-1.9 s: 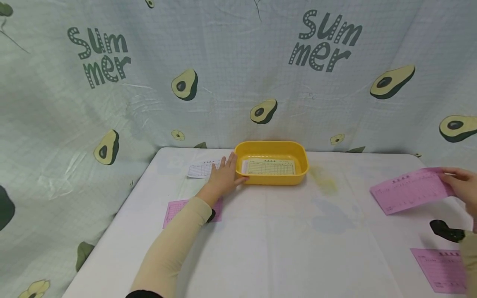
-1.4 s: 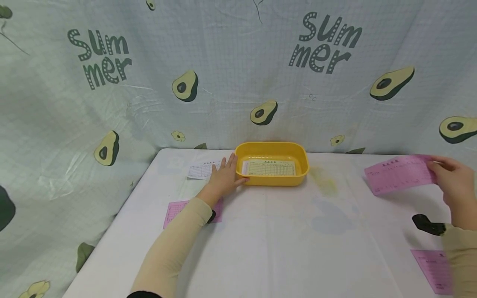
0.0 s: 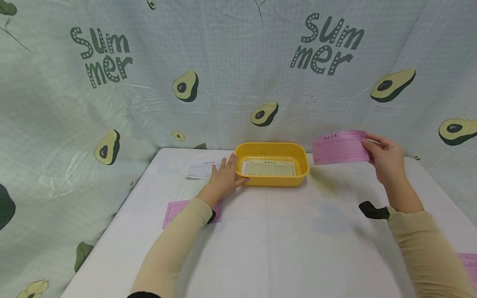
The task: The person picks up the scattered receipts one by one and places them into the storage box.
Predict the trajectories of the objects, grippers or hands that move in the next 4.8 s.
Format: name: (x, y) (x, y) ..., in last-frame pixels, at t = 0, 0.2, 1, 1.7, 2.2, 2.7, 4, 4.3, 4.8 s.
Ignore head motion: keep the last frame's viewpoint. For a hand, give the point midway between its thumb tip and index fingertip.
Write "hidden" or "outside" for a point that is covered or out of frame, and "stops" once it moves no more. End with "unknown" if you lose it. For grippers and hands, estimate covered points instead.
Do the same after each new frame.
pink receipt: (341, 148) (329, 147) (287, 149) (267, 151) (269, 156) (271, 159) (272, 168) stops
right hand: (358, 134) (346, 134) (303, 135) (280, 135) (283, 140) (286, 143) (294, 150) (300, 154) (322, 165)

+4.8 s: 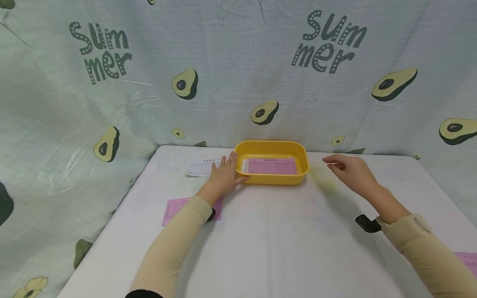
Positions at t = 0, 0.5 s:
right hand: (322, 164) (345, 175)

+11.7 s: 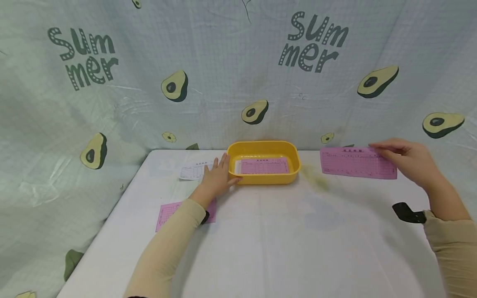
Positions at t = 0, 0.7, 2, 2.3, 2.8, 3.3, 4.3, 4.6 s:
pink receipt: (359, 163) (319, 148) (263, 159) (262, 161) (265, 160) (264, 163) stops
right hand: (371, 149) (329, 135) (269, 146) (269, 148) (274, 148) (273, 151) stops

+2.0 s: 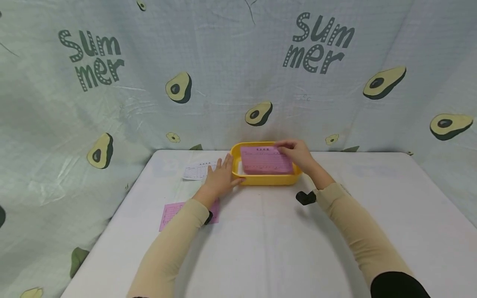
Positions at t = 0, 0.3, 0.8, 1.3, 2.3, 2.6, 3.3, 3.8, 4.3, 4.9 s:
right hand: (273, 147) (273, 149) (277, 149) (277, 152) (274, 154) (276, 154) (291, 160) (293, 162) unknown

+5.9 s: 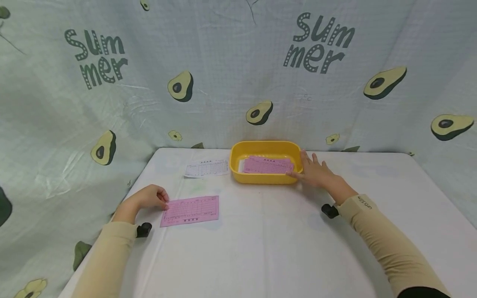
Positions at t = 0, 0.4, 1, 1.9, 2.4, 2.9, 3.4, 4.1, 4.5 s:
pink receipt: (191, 211) (192, 211) (194, 197) (214, 171) (226, 155) (239, 148) (255, 154) (267, 159) (267, 159)
left hand: (163, 206) (164, 205) (163, 194) (182, 171) (195, 155) (211, 148) (228, 149) (242, 148) (245, 148)

